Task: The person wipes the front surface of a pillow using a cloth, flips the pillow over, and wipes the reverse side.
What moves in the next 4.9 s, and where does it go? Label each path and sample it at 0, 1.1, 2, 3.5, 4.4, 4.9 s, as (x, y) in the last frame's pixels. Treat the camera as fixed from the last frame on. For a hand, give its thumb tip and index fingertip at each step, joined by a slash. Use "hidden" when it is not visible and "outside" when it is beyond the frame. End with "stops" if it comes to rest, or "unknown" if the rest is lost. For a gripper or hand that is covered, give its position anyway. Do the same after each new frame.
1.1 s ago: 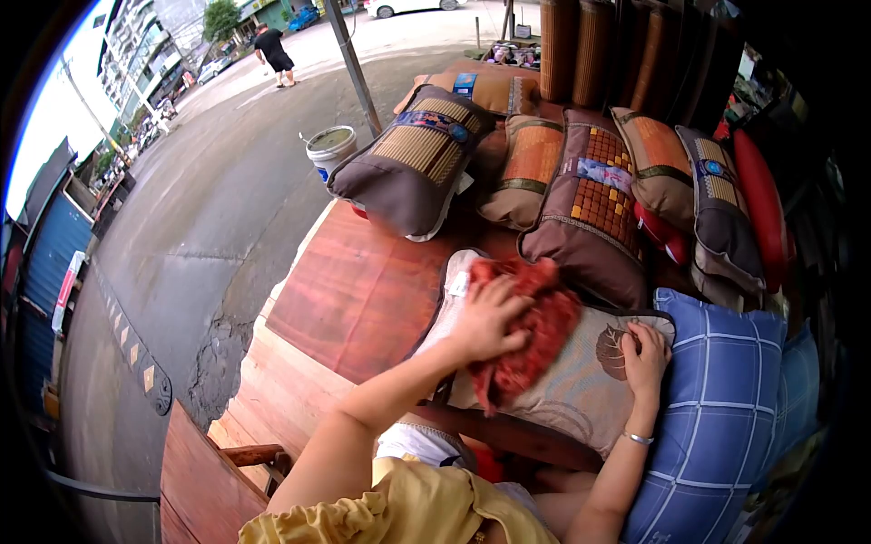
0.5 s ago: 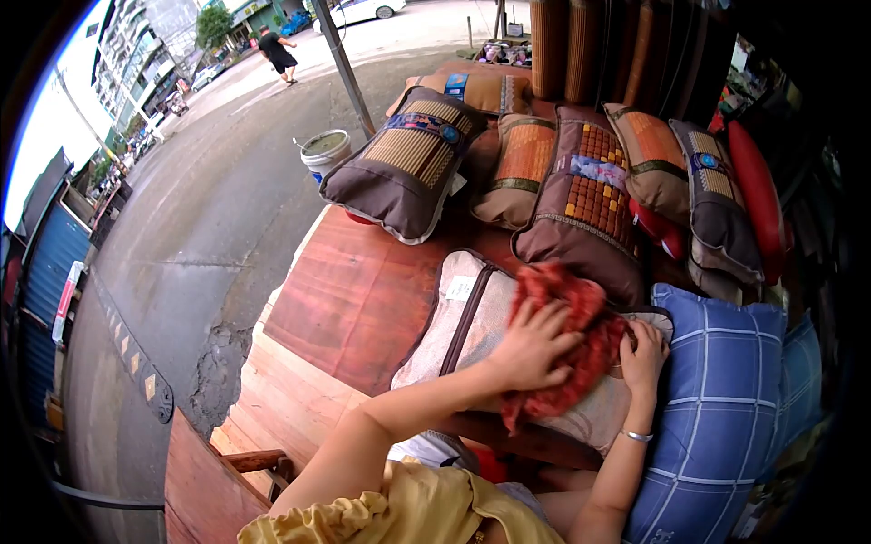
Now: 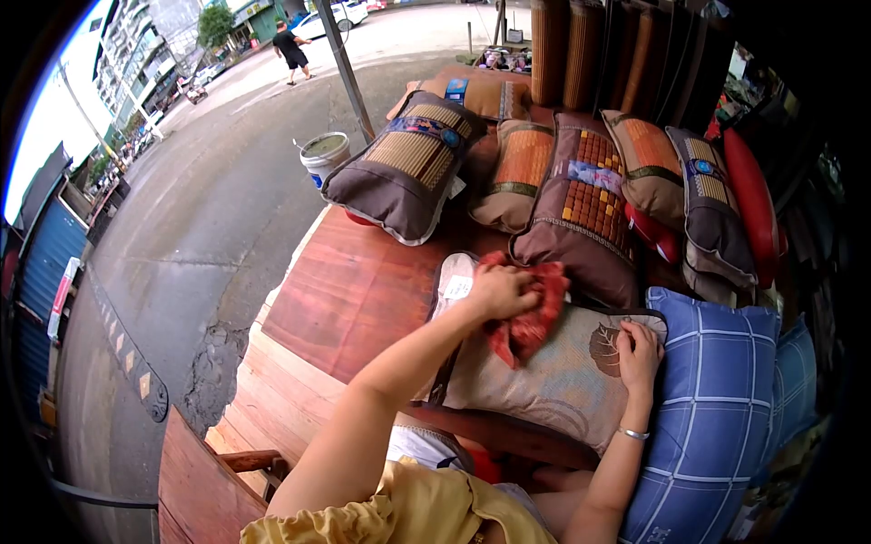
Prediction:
red cloth: (524, 307) (569, 337) (561, 334) (507, 326) (555, 363) (439, 344)
beige zippered pillow with leaf print: (533, 356) (524, 356) (498, 352) stops
left hand: (534, 297)/(527, 280) (578, 340)/(577, 311) (577, 336)/(572, 308) (509, 332)/(511, 303) (551, 412)/(569, 378) (437, 387)/(435, 352)

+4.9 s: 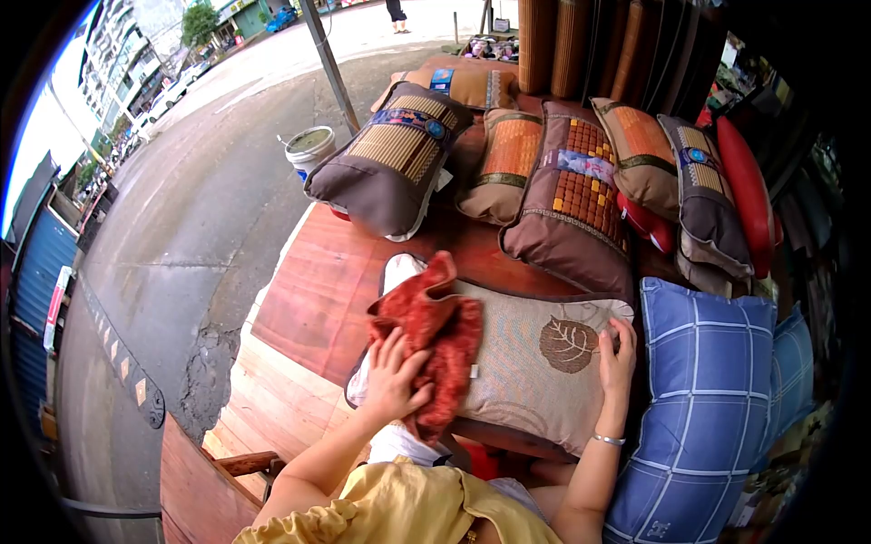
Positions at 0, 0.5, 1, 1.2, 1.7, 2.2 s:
red cloth: (429, 343) (427, 356) (576, 371) (531, 361) (423, 336) (570, 368)
left hand: (429, 387)/(425, 351) (447, 402)/(439, 366) (557, 432)/(580, 401) (514, 413)/(530, 377) (440, 376)/(431, 336) (551, 428)/(574, 398)

